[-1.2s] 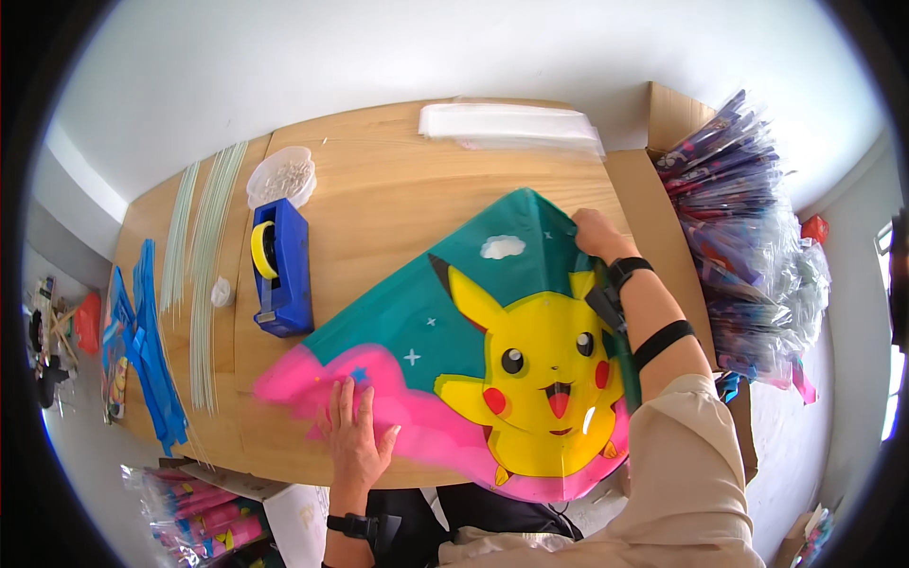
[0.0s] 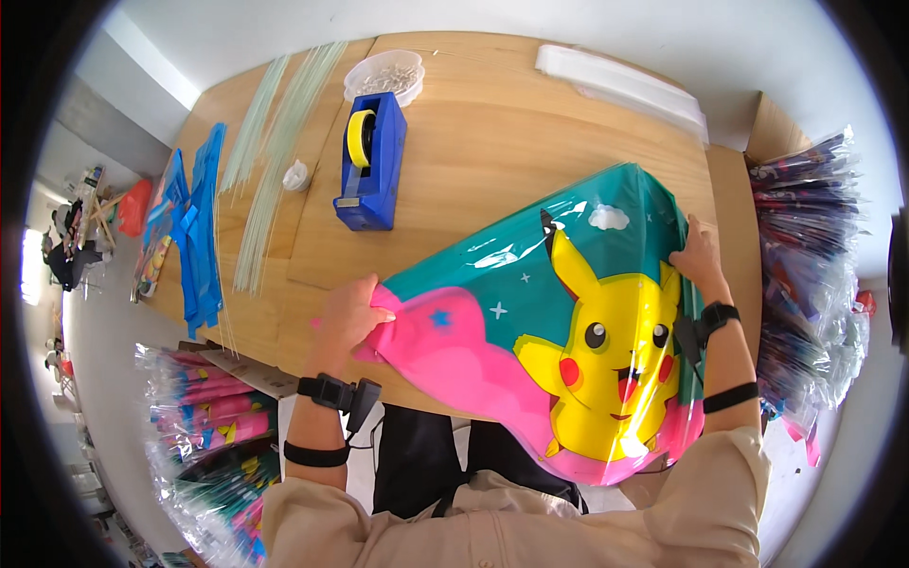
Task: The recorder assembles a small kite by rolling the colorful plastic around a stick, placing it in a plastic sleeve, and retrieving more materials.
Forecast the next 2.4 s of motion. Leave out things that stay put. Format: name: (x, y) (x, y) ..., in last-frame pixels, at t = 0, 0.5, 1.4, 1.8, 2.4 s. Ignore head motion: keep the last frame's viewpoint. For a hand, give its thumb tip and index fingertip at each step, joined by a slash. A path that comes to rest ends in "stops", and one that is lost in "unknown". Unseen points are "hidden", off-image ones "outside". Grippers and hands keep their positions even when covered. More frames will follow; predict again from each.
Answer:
stack of Pikachu kite sheets: (568, 334) (565, 328) (552, 301) (528, 295) (528, 295)
left hand: (390, 315)/(373, 295) (387, 302)/(369, 279) (396, 210)/(350, 183) (315, 186)/(306, 162) (292, 219)/(282, 193)
right hand: (680, 247)/(692, 223) (696, 286)/(702, 284) (434, 305)/(434, 261) (413, 330)/(413, 281) (425, 326)/(423, 276)

